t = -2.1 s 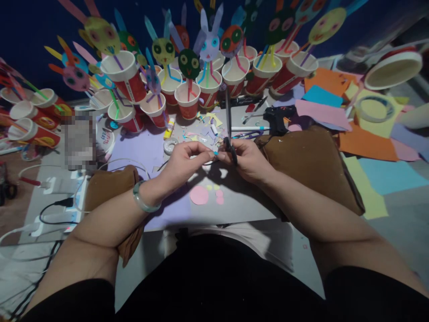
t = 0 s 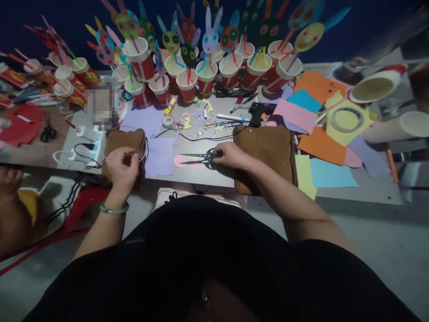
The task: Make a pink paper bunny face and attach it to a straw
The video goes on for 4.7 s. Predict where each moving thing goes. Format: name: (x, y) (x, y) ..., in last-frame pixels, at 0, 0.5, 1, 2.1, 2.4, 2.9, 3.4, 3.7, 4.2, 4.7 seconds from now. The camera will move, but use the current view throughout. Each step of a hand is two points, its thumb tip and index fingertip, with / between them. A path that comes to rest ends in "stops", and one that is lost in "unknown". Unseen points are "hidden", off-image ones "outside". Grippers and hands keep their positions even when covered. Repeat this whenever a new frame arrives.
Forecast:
black-handled scissors: (203, 158) (208, 149) (203, 145) (250, 150) (252, 151) (232, 153) stops
pink paper circle: (180, 161) (180, 161) (180, 161) (189, 137) (187, 151) (191, 171) (173, 161) (166, 157) (185, 158) (198, 157)
right hand: (212, 160)/(212, 160) (219, 153)/(224, 152) (220, 152)/(224, 150) (257, 154)/(265, 153) (261, 154)/(271, 151) (192, 188)/(201, 160) (177, 182)/(186, 151) (185, 178)/(186, 160) (184, 160)/(189, 157) (198, 157)/(200, 160)

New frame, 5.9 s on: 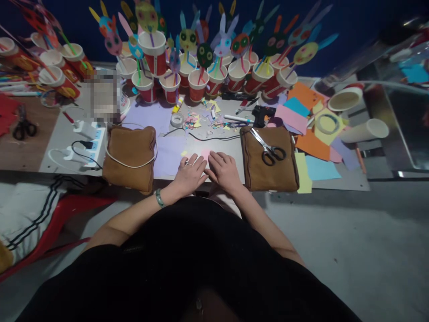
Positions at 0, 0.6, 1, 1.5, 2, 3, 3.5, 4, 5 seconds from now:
yellow glue stick: (178, 105) (178, 105) (178, 105) (178, 105) (175, 108) (220, 147) (209, 149) stops
right hand: (205, 169)/(206, 157) (251, 132)/(252, 131) (242, 127)/(242, 126) (186, 110)/(180, 108) (178, 108)/(175, 108) (214, 151)/(217, 147) (205, 153)/(206, 151) stops

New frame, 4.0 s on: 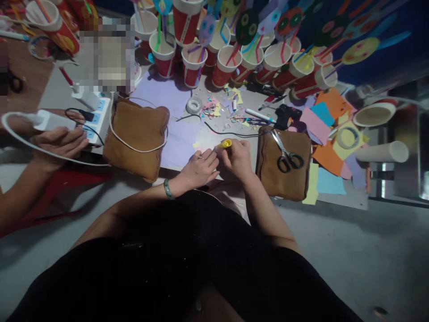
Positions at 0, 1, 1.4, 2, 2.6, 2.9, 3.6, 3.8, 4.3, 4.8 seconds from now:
yellow glue stick: (225, 144) (226, 145) (235, 141) (225, 146) (238, 147) (236, 146) (247, 143) (234, 149) stops
right hand: (221, 149)/(220, 145) (222, 148)/(222, 145) (227, 144)/(227, 142) (219, 149)/(221, 147) (231, 150)/(233, 147) (231, 148)/(232, 145) (237, 146)/(239, 143) (228, 152)/(230, 149) stops

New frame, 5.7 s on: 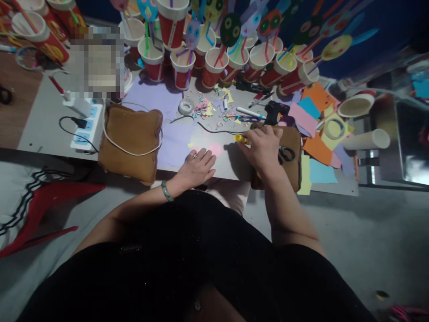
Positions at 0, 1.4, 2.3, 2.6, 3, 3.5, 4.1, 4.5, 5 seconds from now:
yellow glue stick: (242, 140) (231, 143) (237, 144) (233, 142) (230, 146) (226, 143) (250, 138) (237, 137) (229, 137)
right hand: (238, 140)/(243, 140) (225, 146)/(228, 143) (230, 144)/(233, 143) (226, 144)/(229, 142) (223, 147)/(227, 146) (220, 144)/(223, 143) (244, 137)/(245, 135) (238, 134)/(239, 140) (230, 140)/(227, 138)

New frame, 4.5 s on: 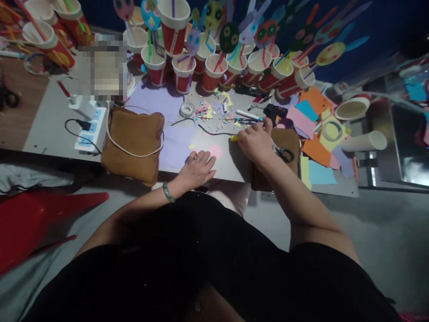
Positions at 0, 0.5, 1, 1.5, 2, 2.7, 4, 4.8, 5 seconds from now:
small yellow paper oval: (191, 148) (191, 148) (191, 148) (191, 148) hidden hidden (211, 140) (216, 148) hidden
right hand: (238, 136)/(239, 141) (230, 142)/(226, 140) (218, 139)/(215, 137) (194, 143)/(192, 143) (191, 146)/(191, 145) (191, 146)/(191, 146) (208, 145)/(211, 138) (217, 148)/(215, 149) (213, 148)/(211, 149)

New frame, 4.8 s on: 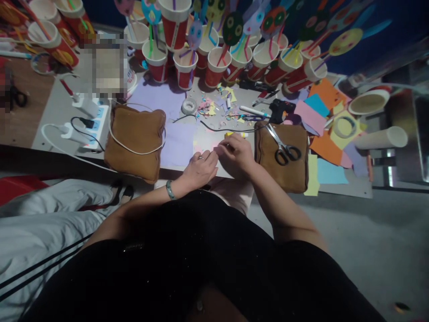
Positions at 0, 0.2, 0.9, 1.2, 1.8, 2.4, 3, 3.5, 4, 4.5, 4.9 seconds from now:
small yellow paper oval: (196, 142) (196, 142) (196, 142) (196, 142) (196, 142) (196, 142) (196, 142) (201, 138) (206, 134) (222, 144) (220, 145)
right hand: (219, 145)/(218, 147) (215, 146)/(214, 146) (215, 151)/(214, 150) (216, 152)/(213, 150) (215, 156)/(213, 148) (218, 154)/(216, 147) (212, 145)/(211, 146) (194, 140)/(195, 140) (206, 136)/(204, 137) (223, 146)/(228, 140) (220, 149)/(221, 146)

